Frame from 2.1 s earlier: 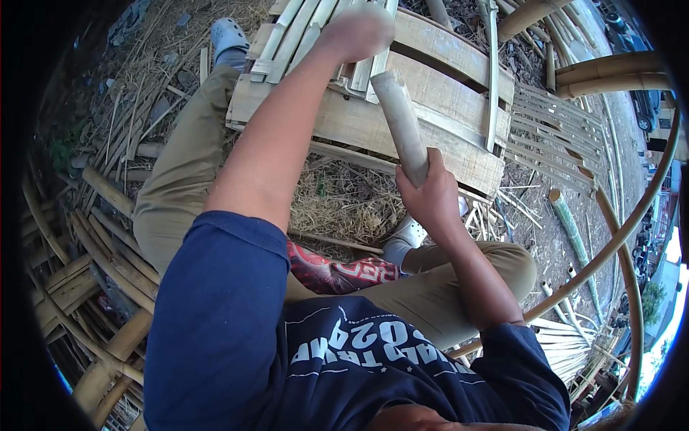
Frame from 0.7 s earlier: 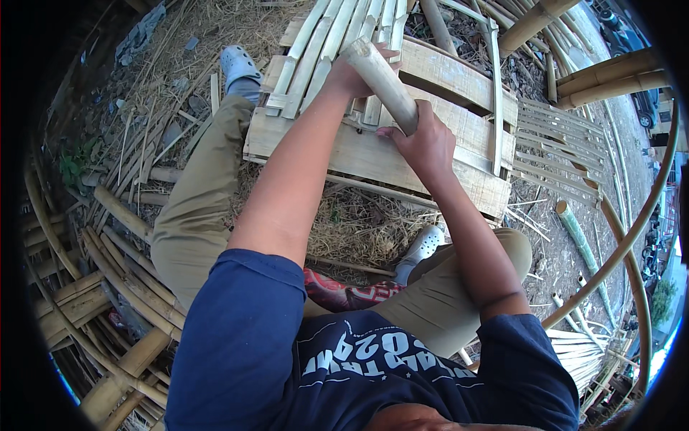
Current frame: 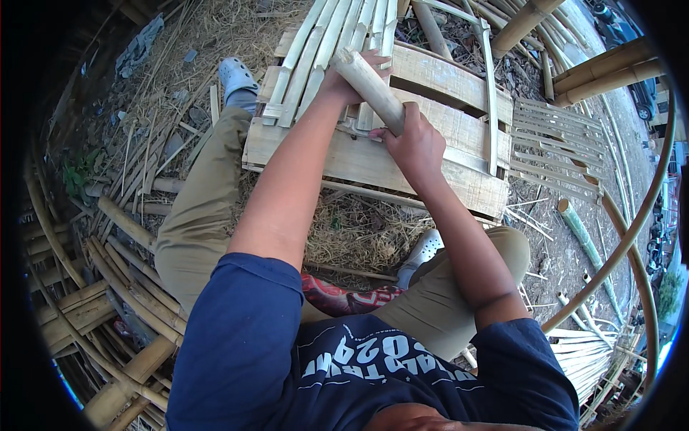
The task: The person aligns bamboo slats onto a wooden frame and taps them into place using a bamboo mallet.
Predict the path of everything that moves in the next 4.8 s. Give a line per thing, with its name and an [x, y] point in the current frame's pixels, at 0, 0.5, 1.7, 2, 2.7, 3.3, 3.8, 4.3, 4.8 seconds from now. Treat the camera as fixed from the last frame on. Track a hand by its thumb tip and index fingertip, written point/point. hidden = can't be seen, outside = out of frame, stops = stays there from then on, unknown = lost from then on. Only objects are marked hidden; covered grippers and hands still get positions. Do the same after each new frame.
short thick bamboo tube mallet: [371, 93] [375, 89] [414, 167] [406, 164] [412, 148] [410, 148] [410, 163] [410, 164] [425, 153]
right hand: [374, 133]/[406, 116] [375, 139]/[407, 118] [409, 192]/[413, 180] [403, 193]/[418, 184] [412, 186]/[432, 183] [412, 183]/[432, 181] [412, 204]/[430, 177] [412, 207]/[433, 172] [414, 202]/[439, 172]

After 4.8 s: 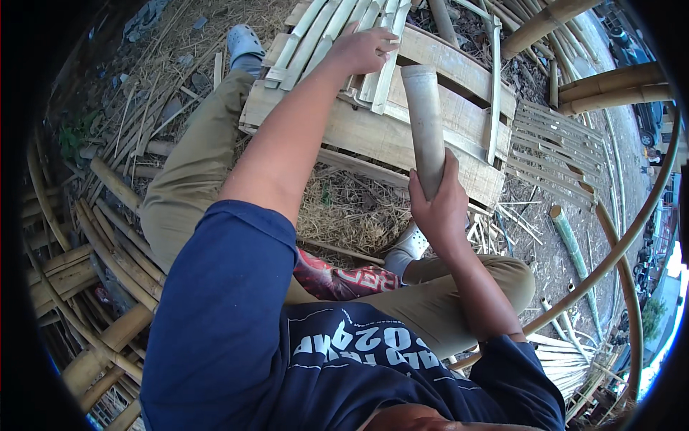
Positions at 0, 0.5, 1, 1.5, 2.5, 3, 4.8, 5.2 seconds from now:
short thick bamboo tube mallet: [426, 129] [421, 130] [408, 139] [406, 133] [404, 137] [395, 141] [409, 134] [489, 132]
left hand: [384, 55]/[398, 43] [388, 53]/[397, 41] [394, 49]/[396, 40] [391, 40]/[395, 34] [391, 44]/[394, 36] [398, 45]/[399, 37] [396, 46]/[396, 37] [393, 39]/[395, 36]
right hand: [411, 177]/[439, 150] [420, 179]/[449, 153] [405, 182]/[429, 155] [408, 178]/[433, 140] [409, 181]/[430, 133] [413, 182]/[432, 135] [417, 176]/[433, 130] [428, 172]/[465, 130]

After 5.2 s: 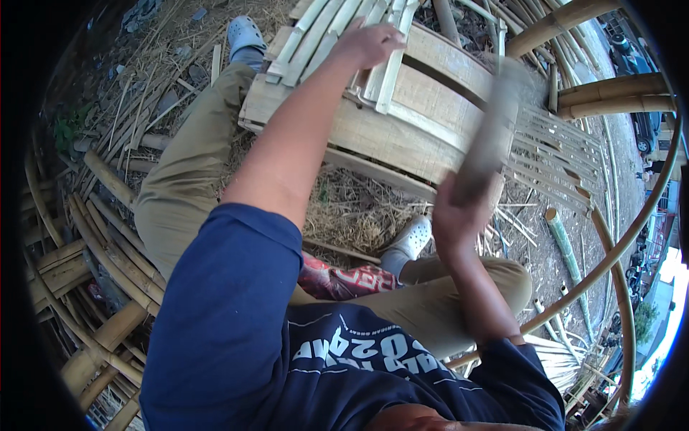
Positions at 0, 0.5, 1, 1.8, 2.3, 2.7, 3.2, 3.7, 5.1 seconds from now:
short thick bamboo tube mallet: [490, 135] [406, 139] [407, 139] [402, 142] [420, 125] [410, 138] [407, 136] [411, 132] [464, 120]
bamboo slat frame panel: [341, 22] [337, 23] [334, 22] [335, 22] [330, 34] [329, 33] [328, 31] [326, 33] [321, 37]
left hand: [393, 37]/[394, 34] [393, 37]/[392, 30] [393, 39]/[393, 35] [393, 39]/[394, 35] [393, 37]/[382, 25] [394, 38]/[385, 27] [395, 36]/[394, 30] stops
right hand: [427, 174]/[465, 132] [411, 184]/[428, 138] [401, 184]/[424, 155] [398, 187]/[414, 172] [412, 172]/[432, 164] [413, 178]/[433, 165] [409, 178]/[428, 169] [412, 178]/[430, 172] [427, 170]/[452, 159]

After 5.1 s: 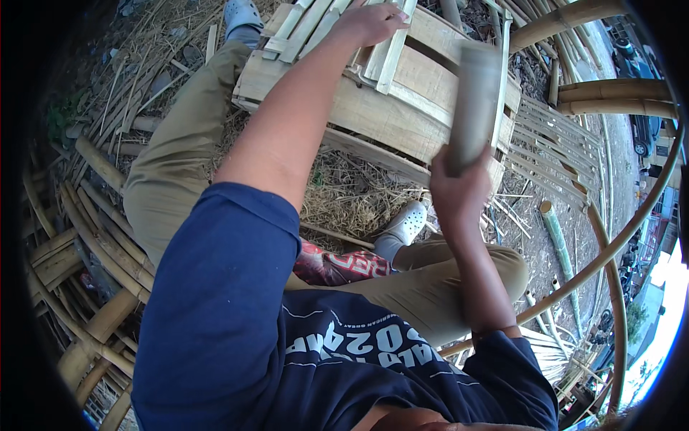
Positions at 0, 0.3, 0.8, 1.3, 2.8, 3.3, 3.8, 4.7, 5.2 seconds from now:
short thick bamboo tube mallet: [473, 108] [452, 104] [463, 93] [470, 96] [484, 89] [470, 89] [446, 98] [453, 104] [429, 119]
bamboo slat frame panel: [329, 15] [338, 11] [375, 6] [383, 2] [401, 4] [393, 1] outside outside outside
left hand: [410, 20]/[403, 11] [402, 23]/[399, 14] [384, 81]/[387, 68] [375, 86]/[378, 76] [422, 72]/[416, 52] [409, 70]/[399, 65] [405, 37]/[414, 21] [404, 27]/[412, 19] [408, 23]/[412, 15]
right hand: [432, 156]/[458, 146] [449, 149]/[468, 142] [458, 139]/[477, 131] [463, 140]/[479, 137] [467, 127]/[483, 128] [458, 130]/[478, 126] [441, 142]/[460, 135] [449, 157]/[464, 149] [430, 160]/[450, 152]

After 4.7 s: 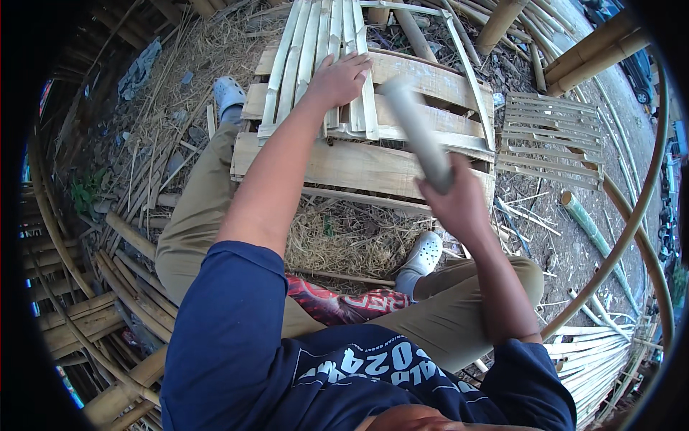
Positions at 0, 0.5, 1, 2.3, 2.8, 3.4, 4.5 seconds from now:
short thick bamboo tube mallet: [418, 134] [402, 154] [387, 157] [469, 129] [407, 150] [402, 157] [475, 127]
bamboo slat frame panel: [323, 54] [325, 51] [322, 54] [322, 61] [319, 58] [317, 63] [320, 75]
left hand: [365, 71]/[371, 59] [367, 66]/[371, 55] [367, 63]/[371, 56] [378, 91]/[378, 64] [376, 88]/[376, 61] stops
right hand: [426, 186]/[441, 173] [413, 193]/[431, 180] [397, 193]/[415, 183] [418, 185]/[439, 181] [410, 194]/[431, 185] [408, 198]/[428, 190] [429, 176]/[450, 173]

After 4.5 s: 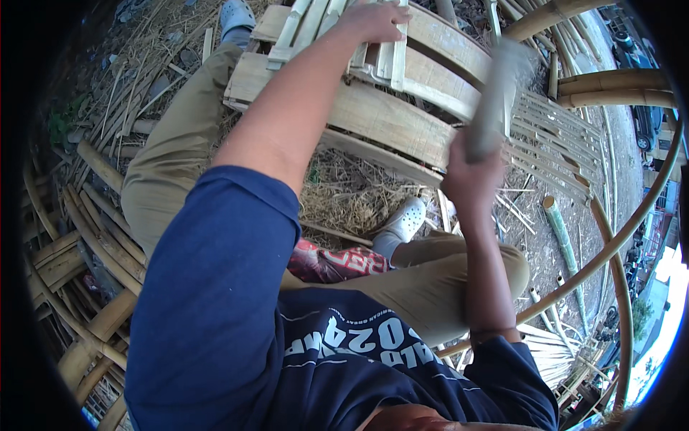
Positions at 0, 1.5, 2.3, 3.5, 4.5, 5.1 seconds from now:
short thick bamboo tube mallet: [495, 102] [413, 105] [430, 105] [555, 122] [476, 83] [452, 54]
bamboo slat frame panel: [336, 14] [323, 13] [328, 14] [340, 10] outside [355, 1]
left hand: [393, 36]/[400, 16] [389, 33]/[399, 17] [388, 29]/[395, 12] [389, 31]/[403, 13] [383, 13]/[387, 3] [335, 78]/[345, 42]
right hand: [440, 137]/[458, 140] [424, 155]/[445, 150] [429, 153]/[449, 149] [446, 139]/[465, 136] [457, 123]/[476, 126] [436, 88]/[449, 91]

